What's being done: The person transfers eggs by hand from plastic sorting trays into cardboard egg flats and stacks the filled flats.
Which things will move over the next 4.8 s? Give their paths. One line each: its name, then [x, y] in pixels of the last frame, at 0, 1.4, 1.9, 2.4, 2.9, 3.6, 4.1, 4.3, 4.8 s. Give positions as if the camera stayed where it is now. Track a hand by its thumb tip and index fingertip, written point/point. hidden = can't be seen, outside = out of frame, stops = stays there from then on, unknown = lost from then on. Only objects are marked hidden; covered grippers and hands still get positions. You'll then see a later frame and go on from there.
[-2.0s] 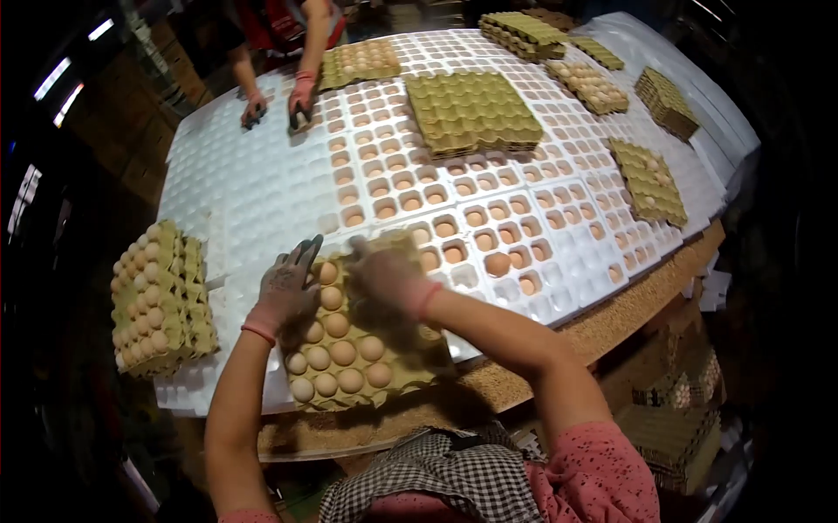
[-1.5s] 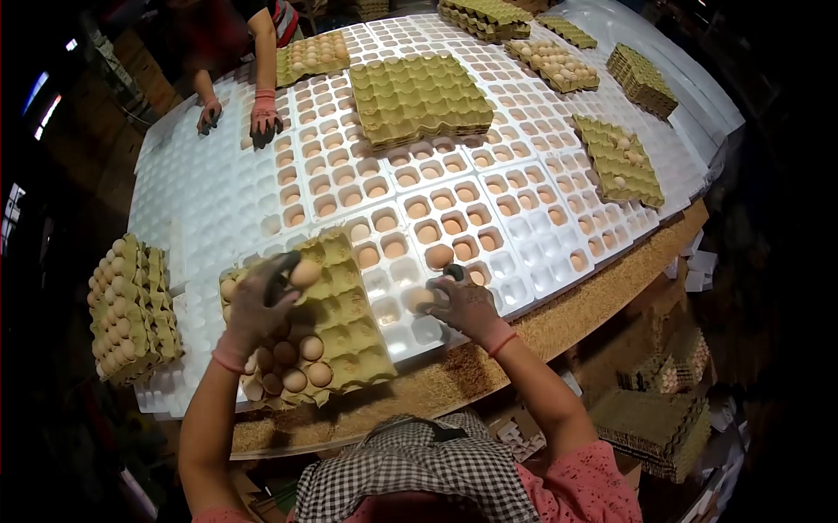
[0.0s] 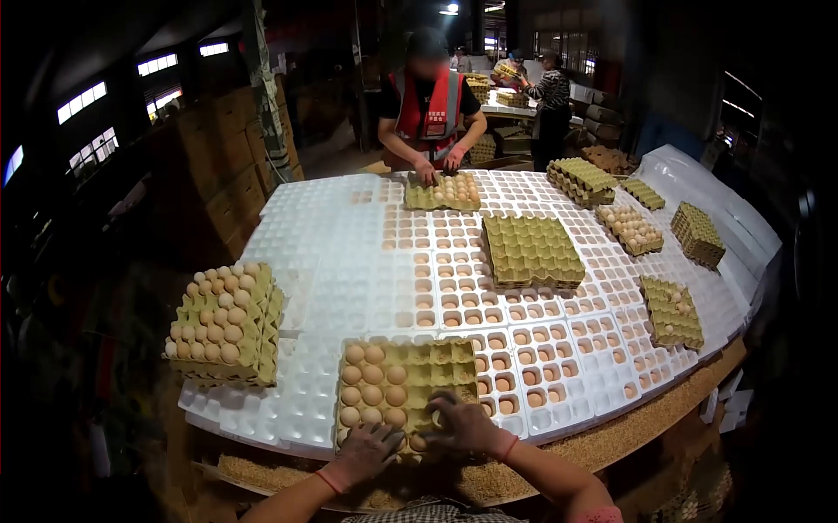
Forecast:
handful of eggs: [354, 363] [354, 363] [354, 363] [354, 363] [354, 363] [351, 355] [360, 353] [343, 349] [593, 349]
handful of eggs: [373, 363] [373, 363] [373, 363] [373, 363] [373, 363] [377, 353] [385, 358] [526, 358] [612, 347]
left hand: [394, 456]/[399, 433] [538, 419]/[542, 394] [607, 390]/[614, 372] [508, 356]/[507, 331] [276, 401]/[271, 385] [339, 367]/[344, 351] [355, 367]/[363, 336] [342, 356]/[346, 331] [594, 359]/[598, 340]
right hand: [432, 430]/[433, 409] [583, 378]/[590, 369] [614, 407]/[621, 395] [561, 398]/[571, 377] [469, 370]/[465, 356] [373, 358]/[380, 344] [382, 371]/[385, 358] [518, 372]/[533, 350] [610, 349]/[612, 344]

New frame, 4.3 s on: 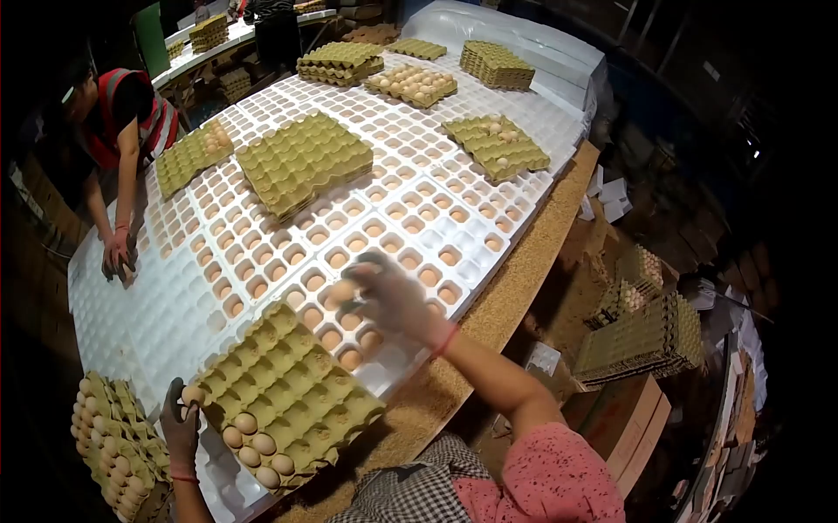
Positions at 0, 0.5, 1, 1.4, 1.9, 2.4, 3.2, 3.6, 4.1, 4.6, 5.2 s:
pale egg: hidden hidden hidden [267, 477] [267, 477] [267, 477] [267, 477] [267, 477] [267, 477] [229, 471] [201, 423]
handful of eggs: [192, 397] [423, 228] hidden hidden hidden hidden hidden hidden hidden hidden hidden
handful of eggs: [346, 290] [446, 212] hidden hidden hidden hidden hidden hidden hidden hidden hidden
handful of eggs: hidden hidden hidden [241, 446] [241, 446] [244, 456] [361, 376] [196, 334] [194, 348] hidden hidden
handful of eggs: hidden hidden hidden hidden [265, 464] [273, 460] [394, 355] [387, 309] [205, 337] hidden hidden
left hand: [196, 407]/[179, 381] [429, 239]/[422, 217] [484, 281]/[483, 254] [274, 404]/[257, 386] [234, 454]/[220, 429] [250, 475]/[245, 457] [377, 385]/[379, 364] [201, 330]/[191, 320] [160, 409]/[145, 389] [220, 504]/[213, 487] [248, 460]/[234, 443]
right hand: [347, 312]/[348, 279] [444, 216]/[443, 210] [490, 232]/[489, 220] [345, 387]/[325, 374] [248, 445]/[239, 421] [288, 465]/[268, 448] [394, 360]/[378, 341] [390, 309]/[383, 295] [206, 338]/[195, 319] [219, 478]/[201, 472] [377, 383]/[366, 357]

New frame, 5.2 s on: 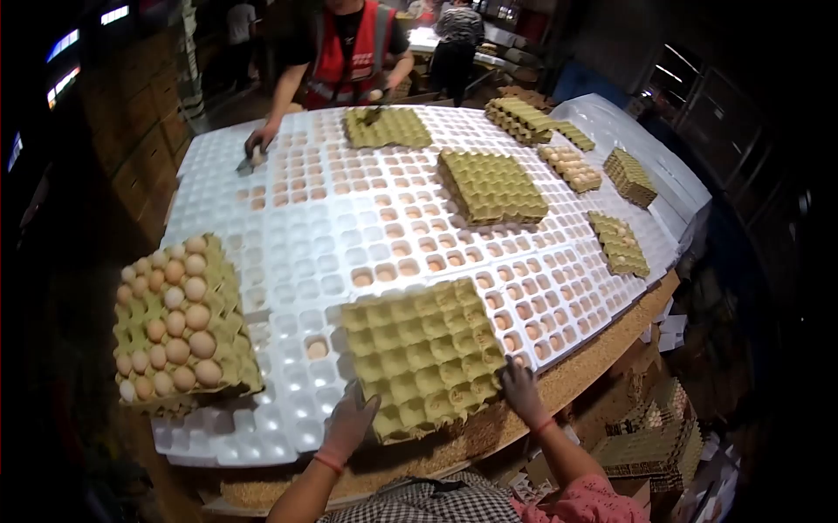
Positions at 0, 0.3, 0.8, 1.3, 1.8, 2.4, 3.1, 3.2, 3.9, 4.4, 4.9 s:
green cardboard egg flat: [423, 356] [486, 236] [496, 182] [493, 180] hidden hidden hidden hidden hidden hidden hidden
green cardboard flat with eggs: [166, 320] [166, 320] [166, 320] [166, 320] [166, 330] [199, 307] [351, 387] stops
handful of eggs: hidden hidden hidden hidden hidden hidden hidden hidden [442, 385] [466, 317] [453, 283]
handful of eggs: hidden hidden hidden hidden hidden hidden hidden hidden [400, 407] [416, 351] [414, 282]
left hand: [376, 399]/[360, 380] [440, 278]/[423, 260] [473, 201]/[459, 189] [407, 294]/[391, 267] [187, 410]/[182, 394] [198, 405]/[205, 393] [288, 432]/[279, 408] [294, 436]/[271, 409] [412, 411]/[399, 390] [426, 373]/[418, 339] [423, 286]/[418, 271]
right hand: [506, 377]/[510, 353] [556, 261]/[556, 239] [539, 205]/[538, 190] [504, 225]/[503, 203] [215, 253]/[203, 218] [177, 230]/[200, 225] [423, 391]/[434, 367] [438, 401]/[446, 370] [446, 396]/[441, 363] [456, 329]/[461, 305] [454, 284]/[450, 274]

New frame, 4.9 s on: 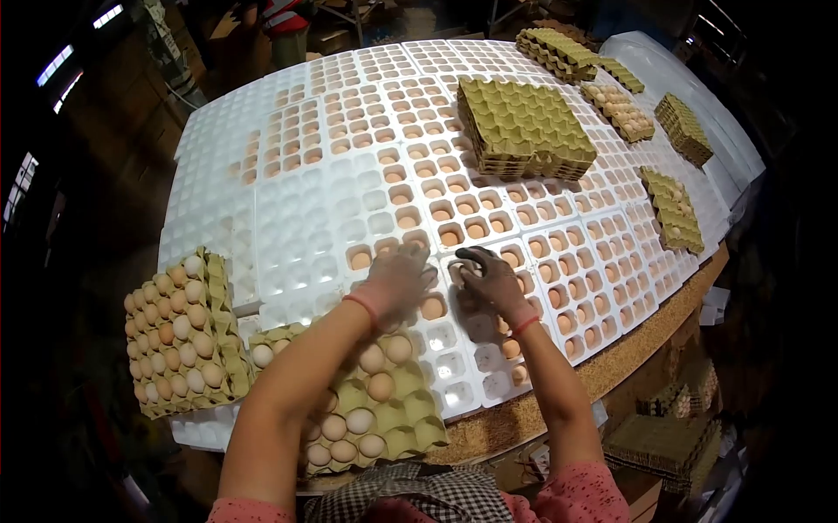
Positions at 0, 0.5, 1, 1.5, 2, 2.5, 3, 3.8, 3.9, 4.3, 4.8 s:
handful of eggs: hidden [364, 355] [356, 369] [256, 281] [343, 201] hidden hidden hidden hidden hidden hidden
handful of eggs: hidden [394, 344] [414, 342] [365, 346] [378, 173] [347, 224] hidden hidden hidden hidden hidden
handful of eggs: hidden hidden hidden hidden hidden [279, 355] [280, 366] [300, 317] [303, 311] [302, 314] hidden
handful of eggs: hidden hidden hidden hidden hidden [257, 358] [258, 374] [265, 382] [268, 381] [266, 284] hidden
left hand: [427, 274]/[423, 252] [364, 342]/[363, 304] [365, 376]/[368, 350] [249, 270]/[257, 247] [344, 183]/[340, 175] [290, 175]/[288, 156] [259, 362]/[259, 331] [273, 396]/[272, 383] [272, 398]/[271, 383] [276, 283]/[272, 263] [276, 310]/[265, 273]
right hand: [465, 272]/[463, 257] [392, 335]/[380, 306] [412, 362]/[405, 320] [373, 356]/[363, 325] [361, 182]/[365, 172] [347, 227]/[338, 212] [283, 365]/[278, 343] [299, 334]/[299, 315] [298, 314]/[302, 298] [308, 270]/[308, 256] [317, 313]/[316, 294]

